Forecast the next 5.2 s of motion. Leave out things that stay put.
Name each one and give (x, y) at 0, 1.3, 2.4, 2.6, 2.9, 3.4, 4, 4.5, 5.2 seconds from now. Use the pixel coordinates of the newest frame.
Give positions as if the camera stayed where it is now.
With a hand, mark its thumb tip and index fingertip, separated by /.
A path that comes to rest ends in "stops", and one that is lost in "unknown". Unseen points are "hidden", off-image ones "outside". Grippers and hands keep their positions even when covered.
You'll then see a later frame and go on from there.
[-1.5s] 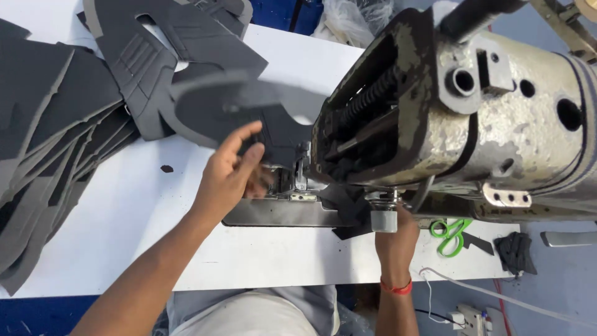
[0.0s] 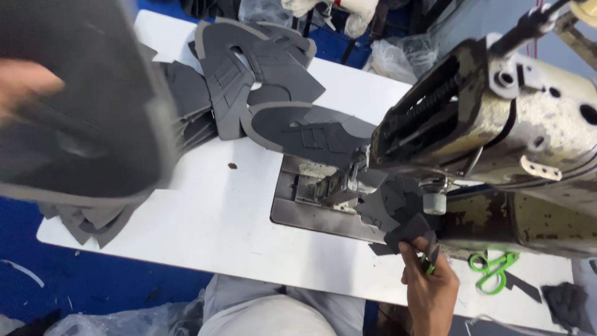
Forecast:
dark grey shoe upper: (84, 112) (317, 239) (331, 238) (333, 228) (333, 220) (336, 202) (341, 187) (341, 179) (348, 165)
small black fabric patch: (409, 233) (345, 245) (358, 246) (359, 237) (360, 216) (363, 200) (365, 192) (361, 182) (370, 123)
green-handled thread snips: (428, 261) (371, 283) (390, 252) (385, 234) (383, 213) (386, 197) (399, 188) (409, 191) hidden
left hand: (45, 111)/(28, 113) (326, 253)/(315, 267) (327, 258)/(326, 242) (329, 250)/(320, 245) (333, 238)/(315, 238) (335, 217)/(323, 220) (339, 195)/(337, 191) (340, 186)/(337, 178) (348, 149)/(334, 151)
right hand: (405, 249)/(412, 245) (342, 271)/(361, 254) (367, 242)/(379, 238) (351, 230)/(385, 227) (350, 213)/(388, 210) (349, 194)/(386, 193) (394, 203)/(368, 181) (399, 193)/(378, 171) (395, 152)/(410, 135)

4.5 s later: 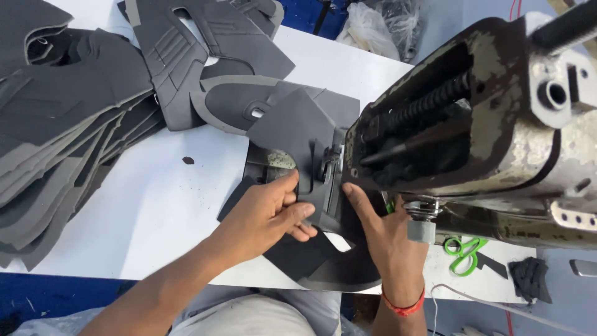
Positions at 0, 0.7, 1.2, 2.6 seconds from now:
dark grey shoe upper: (312, 191) (320, 175) (322, 172) (253, 189)
small black fabric patch: (336, 191) (347, 122) (346, 116) (267, 211)
green-handled thread snips: (388, 203) hidden hidden (300, 247)
left hand: (310, 204)/(307, 190) (320, 160)/(303, 162) (321, 153)/(303, 157) (202, 182)/(185, 179)
right hand: (377, 204)/(355, 180) (375, 157)/(392, 139) (390, 149)/(402, 137) (276, 247)/(307, 227)

